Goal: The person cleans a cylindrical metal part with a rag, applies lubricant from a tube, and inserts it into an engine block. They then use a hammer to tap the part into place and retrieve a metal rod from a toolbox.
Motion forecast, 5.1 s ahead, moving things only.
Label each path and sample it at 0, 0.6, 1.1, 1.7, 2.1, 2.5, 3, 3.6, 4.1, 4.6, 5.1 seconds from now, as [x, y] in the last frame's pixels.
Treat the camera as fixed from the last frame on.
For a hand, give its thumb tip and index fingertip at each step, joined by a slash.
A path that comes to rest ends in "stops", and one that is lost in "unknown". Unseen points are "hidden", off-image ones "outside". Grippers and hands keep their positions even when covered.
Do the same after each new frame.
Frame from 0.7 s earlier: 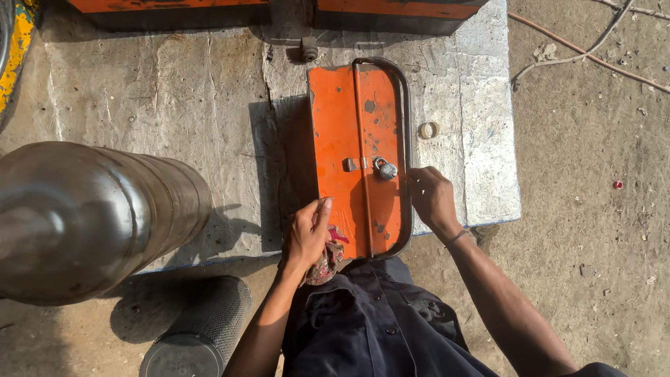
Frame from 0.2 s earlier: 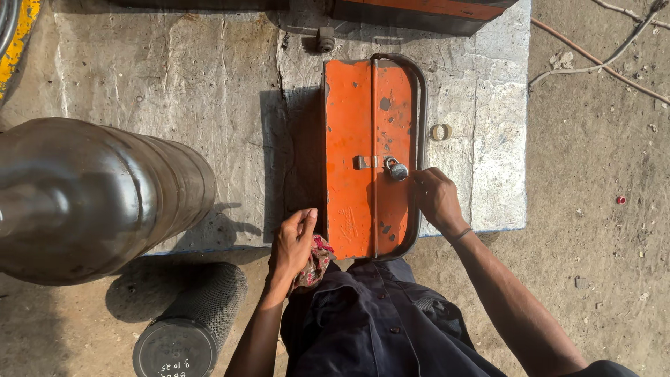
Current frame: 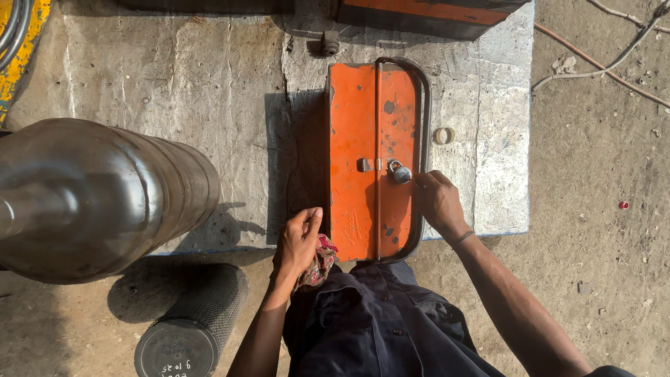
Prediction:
orange cantilever toolbox: [375, 162] [375, 162] [375, 162] [374, 165] [370, 164] [376, 165] [371, 166] [372, 164] [346, 165] stops
padlock with key and tag: [400, 173] [401, 171] [402, 173] [395, 172] [414, 145] [448, 173] [440, 191] stops
red patterned rag: [318, 262] [319, 259] [320, 256] [317, 236] [313, 220] [288, 233] [290, 221] [294, 196] [232, 191] [227, 193] [258, 193]
left hand: [318, 211]/[320, 214] [315, 211]/[319, 211] [318, 207]/[322, 208] [364, 201]/[349, 194] [376, 203]/[355, 175] [337, 207]/[319, 176] [323, 168]/[311, 179] [322, 157]/[310, 164] [279, 159]/[267, 161] [268, 164]/[259, 167] [310, 167]/[294, 161]
right hand: [417, 185]/[415, 178] [411, 182]/[403, 173] [408, 181]/[413, 182] [398, 176]/[408, 174] [409, 140]/[404, 149] [434, 166]/[449, 168] [404, 174]/[399, 177] [318, 210]/[316, 179] [275, 212]/[267, 186] [273, 213]/[269, 186] [349, 181]/[346, 172]

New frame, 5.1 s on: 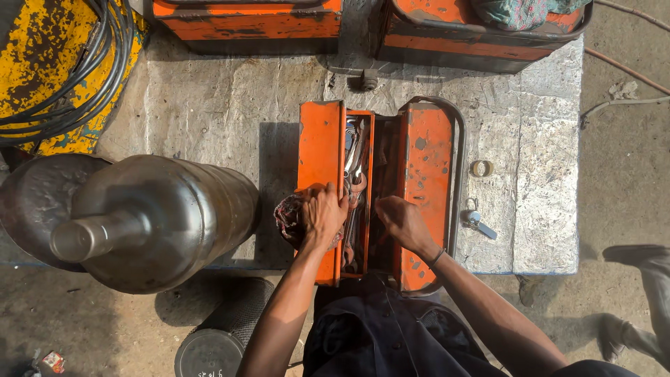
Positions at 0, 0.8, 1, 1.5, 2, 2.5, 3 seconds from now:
red patterned rag: [295, 218] [329, 221] [333, 221] [336, 216] stops
left hand: [344, 195]/[330, 189] [327, 211]/[296, 200] [330, 208]/[298, 199] [333, 206]/[301, 198] [336, 205]/[304, 198] stops
right hand: [382, 212]/[379, 202] [355, 136]/[354, 134] [361, 129]/[370, 135] [378, 109]/[388, 111] [383, 127]/[378, 119] [378, 113]/[380, 109] [376, 109]/[373, 104]

